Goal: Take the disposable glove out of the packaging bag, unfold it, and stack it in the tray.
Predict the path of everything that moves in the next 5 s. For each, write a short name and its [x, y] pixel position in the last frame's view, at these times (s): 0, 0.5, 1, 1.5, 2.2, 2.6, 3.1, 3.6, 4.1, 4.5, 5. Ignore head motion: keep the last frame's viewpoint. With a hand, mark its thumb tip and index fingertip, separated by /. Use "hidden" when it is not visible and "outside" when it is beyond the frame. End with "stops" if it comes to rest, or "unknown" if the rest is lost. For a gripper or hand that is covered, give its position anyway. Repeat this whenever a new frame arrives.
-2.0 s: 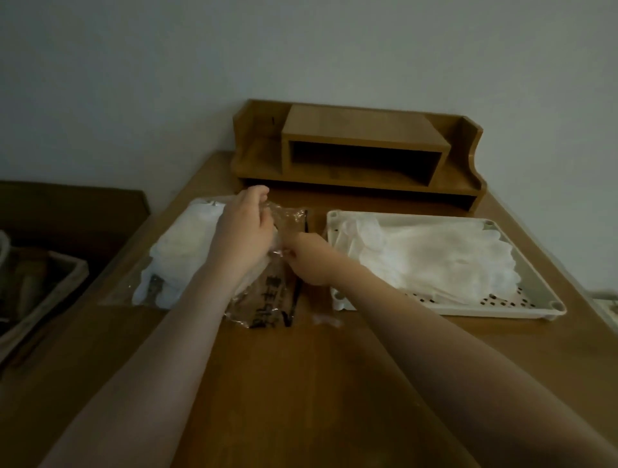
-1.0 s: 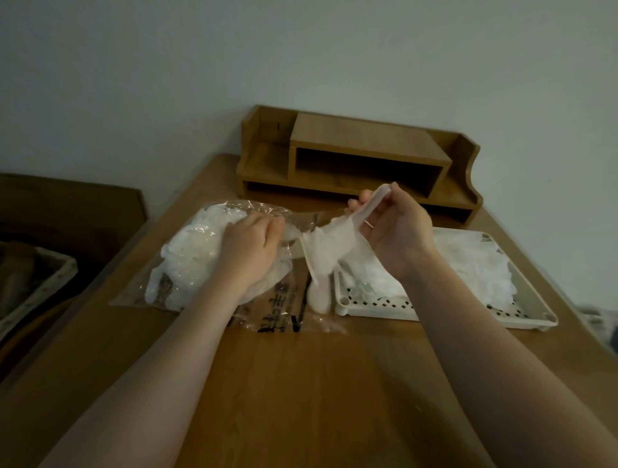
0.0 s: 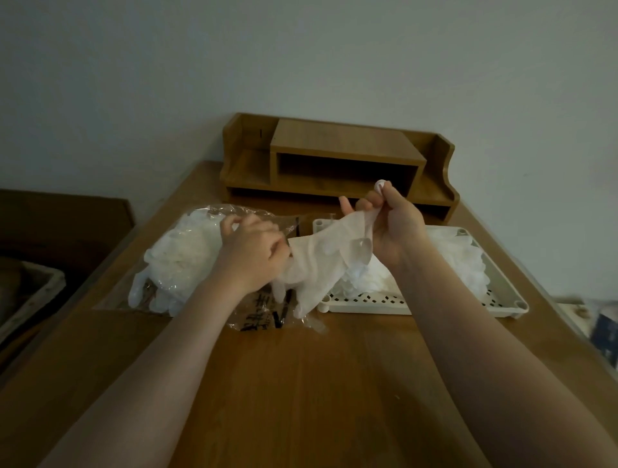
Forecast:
white disposable glove: [326, 255] [398, 232] [447, 257] [502, 293] [538, 286] [513, 257] [577, 250] [597, 296] [540, 251] [524, 171] [460, 234]
left hand: [286, 234]/[278, 257] [372, 223]/[350, 201] [356, 178]/[370, 208] [378, 186]/[403, 239] [388, 166]/[398, 197] [426, 250]/[410, 245] [402, 216]/[405, 215] [398, 227]/[413, 224] [391, 216]/[396, 211] [391, 167]/[401, 164] [349, 240]/[360, 248]
right hand: [378, 181]/[373, 190] [397, 147]/[395, 152] [392, 182]/[388, 165] [384, 215]/[382, 228] [392, 215]/[387, 239] [438, 186]/[422, 199] [442, 213]/[467, 179] [445, 256]/[434, 264] [470, 230]/[471, 244] [494, 149]/[485, 159] [430, 264]/[423, 259]

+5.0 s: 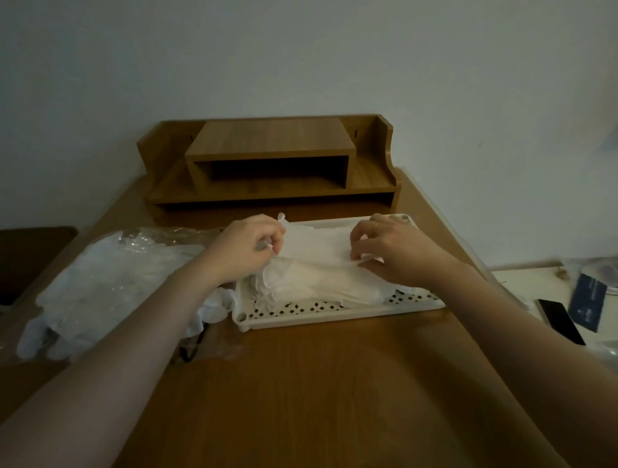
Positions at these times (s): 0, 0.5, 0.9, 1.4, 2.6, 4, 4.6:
white disposable glove: [323, 246] [333, 275] [318, 257] [262, 277] [262, 277] hidden hidden
white disposable glove: hidden hidden hidden hidden [219, 259] [246, 262] [260, 272]
left hand: [269, 248]/[276, 257] [318, 226]/[311, 230] [324, 271]/[293, 232] [285, 235]/[288, 212] [222, 258]/[222, 259] [185, 290]/[197, 251] [223, 248]/[238, 178]
right hand: [361, 262]/[352, 258] [342, 241]/[350, 252] [328, 276]/[341, 227] [287, 252]/[294, 220] [252, 211]/[239, 221] [269, 229]/[269, 234] [276, 265]/[256, 266]

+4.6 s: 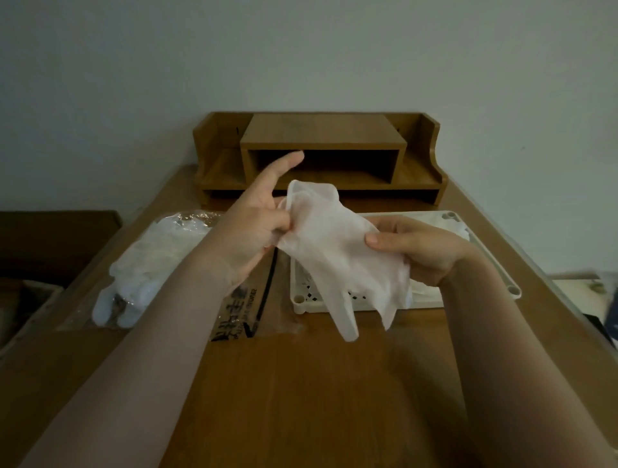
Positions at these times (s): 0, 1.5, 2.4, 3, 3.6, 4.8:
white disposable glove: [338, 251] [375, 252] [381, 249] [394, 253] stops
white disposable glove: hidden hidden hidden hidden [230, 269] [268, 251]
left hand: [296, 228]/[315, 161] [354, 223]/[365, 192] [375, 260]/[350, 220] [196, 220]/[197, 201] [226, 234]/[208, 222] [257, 210]/[248, 254]
right hand: [361, 242]/[325, 247] [371, 223]/[364, 196] [390, 266]/[393, 223] [262, 267]/[264, 262] [238, 266]/[239, 270] [303, 205]/[283, 209]

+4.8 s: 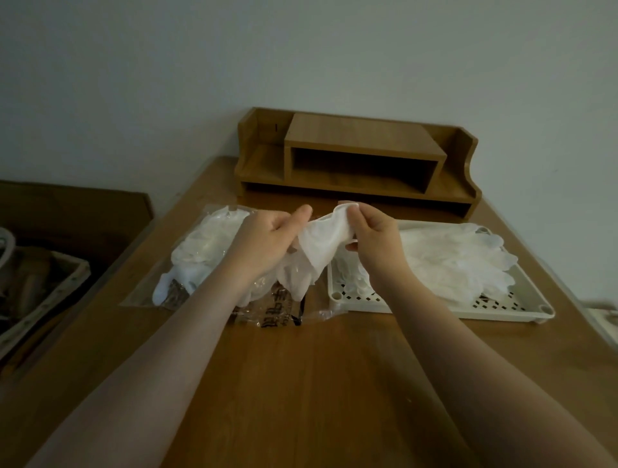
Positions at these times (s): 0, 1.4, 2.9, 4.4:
white disposable glove: [314, 246] [515, 263] [478, 170] [429, 256]
left hand: [310, 206]/[296, 247] [413, 134]/[417, 152] [415, 163]/[416, 168] [409, 285]/[372, 229]
right hand: [350, 206]/[332, 208] [440, 157]/[420, 181] [483, 162]/[473, 170] [424, 293]/[436, 233]

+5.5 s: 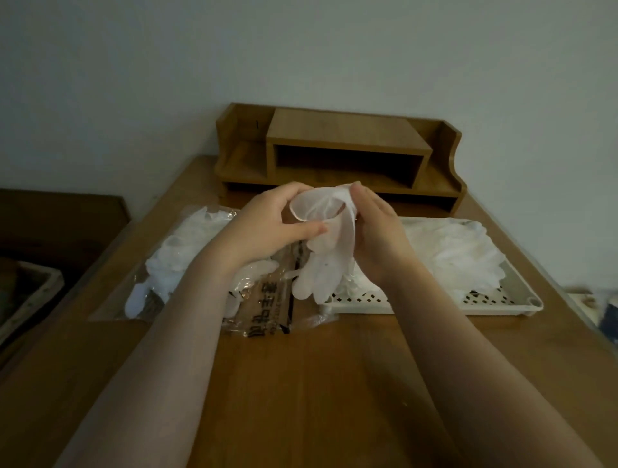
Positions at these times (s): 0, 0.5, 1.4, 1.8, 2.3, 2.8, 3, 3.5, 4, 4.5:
white disposable glove: [326, 241] [337, 230] [375, 242] [394, 248] [400, 240] [427, 251] [418, 249] [414, 254] [383, 255] [385, 258]
left hand: [332, 223]/[327, 198] [335, 203]/[344, 215] [311, 200]/[313, 204] [333, 202]/[351, 237] [369, 214]/[369, 223] [402, 211]/[418, 216] [381, 219]/[384, 219] [383, 201]/[375, 237] [346, 224]/[336, 242] [399, 272]/[367, 227]
right hand: [351, 183]/[329, 201] [325, 256]/[340, 196] [412, 212]/[405, 225] [430, 195]/[417, 215] [431, 191]/[407, 204] [477, 229]/[473, 240] [460, 219]/[458, 228] [425, 197]/[421, 190] [382, 278]/[385, 226] [397, 291]/[401, 225]

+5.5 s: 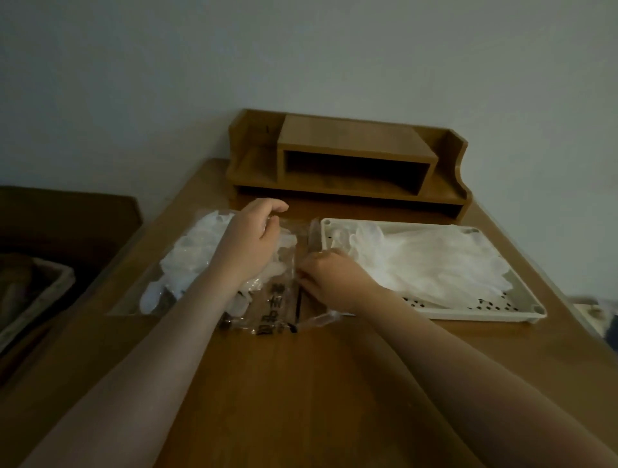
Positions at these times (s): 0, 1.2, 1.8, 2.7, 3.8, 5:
white disposable glove: hidden [354, 227] [426, 206] [433, 250] [412, 233] [410, 255]
left hand: [276, 210]/[288, 198] [298, 257]/[295, 268] [400, 214]/[398, 210] [394, 218]/[428, 221] [391, 180]/[403, 174] [374, 212]/[368, 211]
right hand: [297, 272]/[300, 272] [398, 171]/[389, 176] [480, 141]/[479, 140] [494, 200]/[433, 191] [442, 252]/[418, 247] [441, 235]/[450, 231]

